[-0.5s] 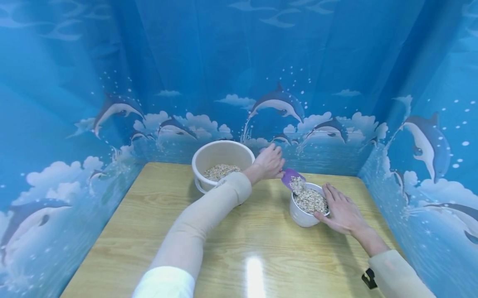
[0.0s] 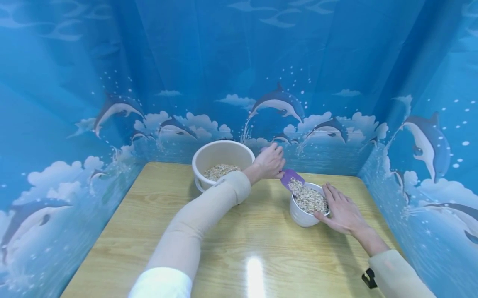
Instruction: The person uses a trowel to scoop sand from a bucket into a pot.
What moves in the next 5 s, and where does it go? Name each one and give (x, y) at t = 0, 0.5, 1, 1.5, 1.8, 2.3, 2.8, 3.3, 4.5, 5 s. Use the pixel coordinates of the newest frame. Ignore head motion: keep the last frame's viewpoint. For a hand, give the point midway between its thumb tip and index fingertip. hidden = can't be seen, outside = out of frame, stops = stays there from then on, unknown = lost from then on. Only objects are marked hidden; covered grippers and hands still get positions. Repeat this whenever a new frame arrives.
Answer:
purple plastic trowel: (290, 177) (290, 177) (295, 176) (303, 175) (307, 174) (307, 174) (303, 175) (303, 176) (275, 171) (259, 164)
left hand: (280, 168) (280, 167) (285, 166) (293, 166) (297, 167) (298, 166) (294, 165) (289, 167) (262, 162) (246, 156)

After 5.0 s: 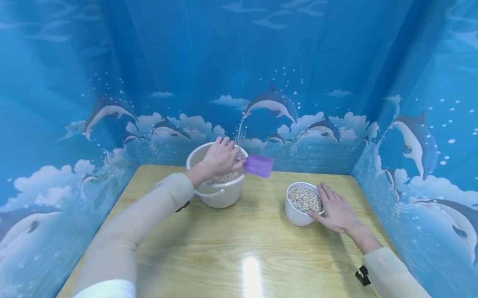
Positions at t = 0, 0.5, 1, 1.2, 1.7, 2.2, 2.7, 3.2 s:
purple plastic trowel: (254, 165) (238, 162) (226, 161) (222, 162) (220, 164) (220, 164) (222, 169) (223, 173)
left hand: (241, 157) (223, 157) (212, 157) (209, 158) (205, 159) (207, 158) (212, 160) (214, 164)
right hand: (314, 198) (309, 195) (291, 187) (282, 185) (264, 179) (249, 173) (242, 168) (240, 168)

